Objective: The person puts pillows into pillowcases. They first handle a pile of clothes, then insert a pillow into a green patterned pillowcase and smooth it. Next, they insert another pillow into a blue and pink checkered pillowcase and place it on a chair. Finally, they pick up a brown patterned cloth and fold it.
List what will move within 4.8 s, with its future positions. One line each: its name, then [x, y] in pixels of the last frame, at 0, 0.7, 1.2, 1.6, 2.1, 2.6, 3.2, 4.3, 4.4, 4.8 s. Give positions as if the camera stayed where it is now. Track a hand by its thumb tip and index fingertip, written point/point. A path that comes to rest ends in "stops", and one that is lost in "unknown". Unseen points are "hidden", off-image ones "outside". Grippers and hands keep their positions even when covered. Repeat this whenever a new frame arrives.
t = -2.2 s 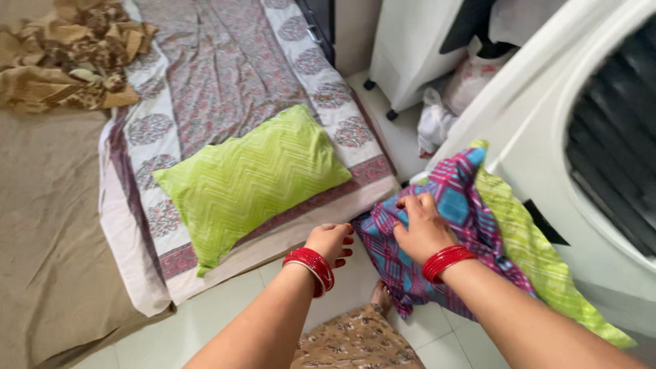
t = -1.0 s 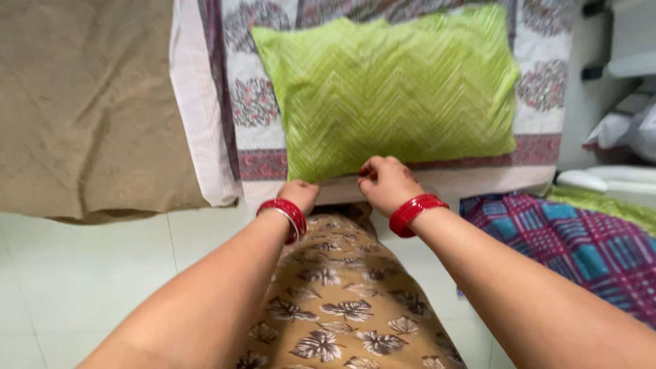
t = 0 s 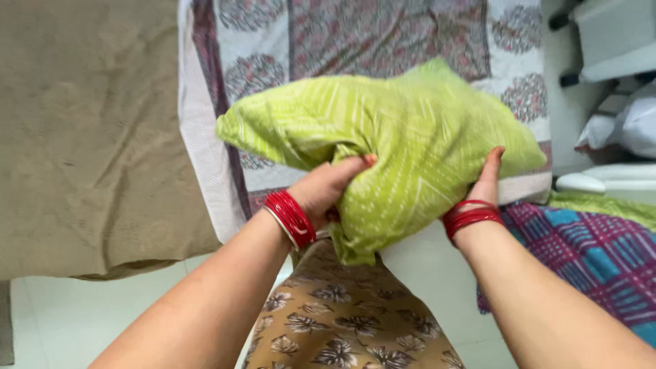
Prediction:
pillow in green patterned pillowcase: [395, 144] [391, 143] [295, 160] [356, 182] [217, 293] [242, 311] [270, 289] [281, 327] [252, 318] [299, 185]
right hand: [483, 149]/[437, 154] outside/[497, 304] unknown

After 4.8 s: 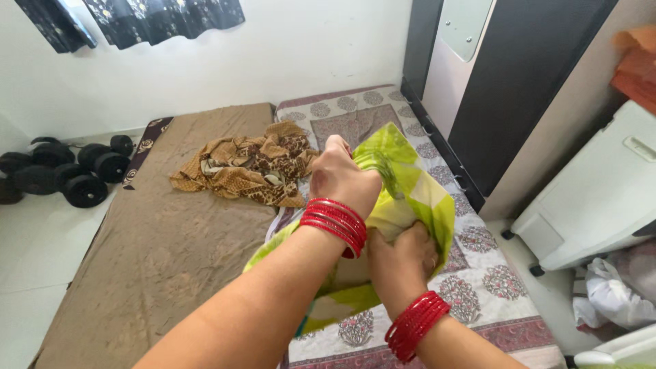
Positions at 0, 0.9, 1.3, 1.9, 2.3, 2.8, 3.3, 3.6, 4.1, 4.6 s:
pillow in green patterned pillowcase: [374, 231] [370, 245] [347, 247] [364, 267] [357, 220] [367, 212] [315, 226] [332, 225] [391, 221] [352, 224]
left hand: [364, 168]/[350, 157] [359, 159]/[350, 144] [318, 127]/[312, 128] [401, 122]/[405, 110] [321, 196]/[310, 166] [254, 202]/[254, 202] [241, 158]/[259, 148] [285, 130]/[282, 124] [354, 271]/[329, 223] [335, 211]/[339, 196]
right hand: [375, 234]/[411, 229] [380, 217]/[391, 196] [357, 223]/[345, 184] [342, 198]/[336, 177] [411, 144]/[415, 140] [439, 153]/[440, 153] [360, 221]/[401, 148] [332, 208]/[346, 188] [401, 163]/[391, 166] [399, 184]/[397, 185]

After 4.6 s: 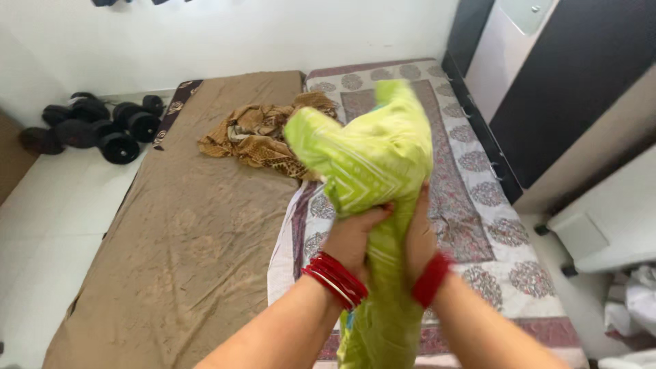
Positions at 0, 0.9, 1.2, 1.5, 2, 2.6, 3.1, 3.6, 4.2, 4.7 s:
pillow in green patterned pillowcase: [379, 210] [492, 282] outside outside outside outside outside hidden hidden hidden
left hand: [363, 196]/[367, 179] [453, 248]/[473, 235] [524, 263]/[537, 250] [548, 304]/[551, 308] outside [586, 356]/[593, 364] [444, 287]/[449, 292] [310, 212]/[315, 213] [301, 131]/[305, 131] [297, 132]/[301, 134]
right hand: [433, 169]/[428, 170] [538, 329]/[557, 267] outside outside outside outside [483, 330]/[486, 313] [340, 208]/[347, 199] [308, 123]/[313, 124] [306, 122]/[312, 126]

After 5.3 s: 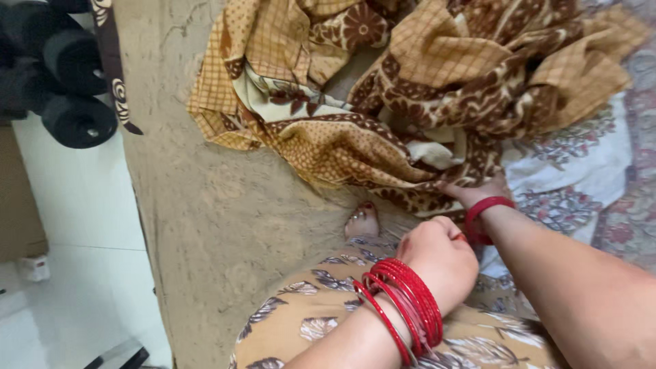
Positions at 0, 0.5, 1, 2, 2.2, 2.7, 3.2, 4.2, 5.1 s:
brown patterned cloth: [400, 92] [387, 68] hidden hidden hidden hidden hidden hidden hidden
left hand: [454, 240]/[457, 245] [453, 269]/[452, 268] unknown
right hand: [445, 186]/[493, 165] [496, 185]/[495, 189] unknown

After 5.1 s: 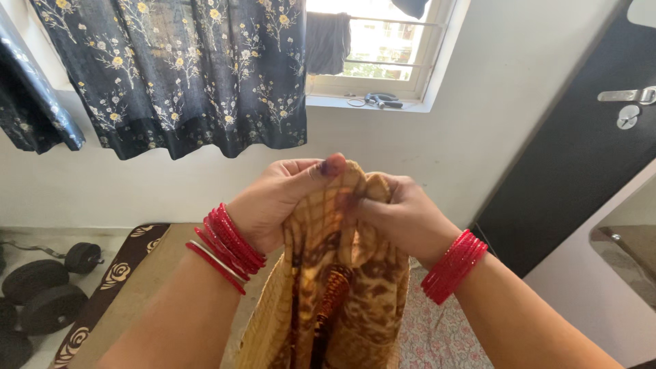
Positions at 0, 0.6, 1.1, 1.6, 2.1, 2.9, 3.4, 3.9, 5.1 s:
brown patterned cloth: [333, 287] [371, 263] [341, 268] [398, 252] [413, 260] [358, 294] [367, 283] [302, 276] [309, 289]
left hand: [329, 164]/[347, 175] [325, 270]/[336, 262] [372, 150]/[387, 166] [300, 258]/[304, 258] [244, 313]/[255, 304] [334, 151]/[326, 150] [368, 192]/[367, 187] [301, 135]/[297, 155] [298, 168]/[306, 182]
right hand: [353, 193]/[348, 192] [440, 126]/[429, 136] [364, 183]/[361, 178] [501, 108]/[487, 119] [539, 120]/[521, 124] [422, 172]/[419, 171] [390, 208]/[388, 196] [375, 250]/[375, 254] [359, 269]/[352, 277]

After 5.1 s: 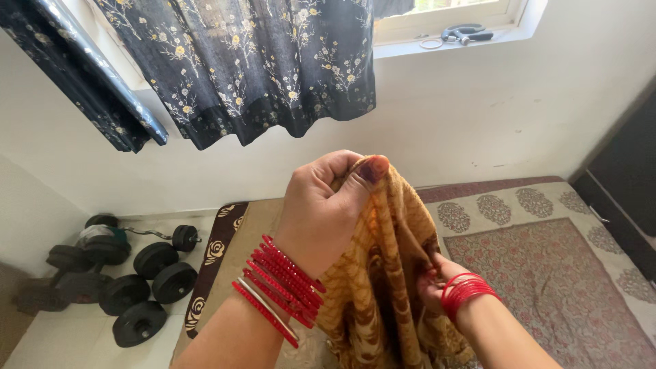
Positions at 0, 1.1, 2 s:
brown patterned cloth: [384, 282] [398, 300] [470, 296]
left hand: [378, 163]/[386, 178] [349, 224]/[354, 192] [412, 262]/[413, 249]
right hand: [432, 248]/[425, 257] [397, 233]/[379, 227] [577, 206]/[550, 208]

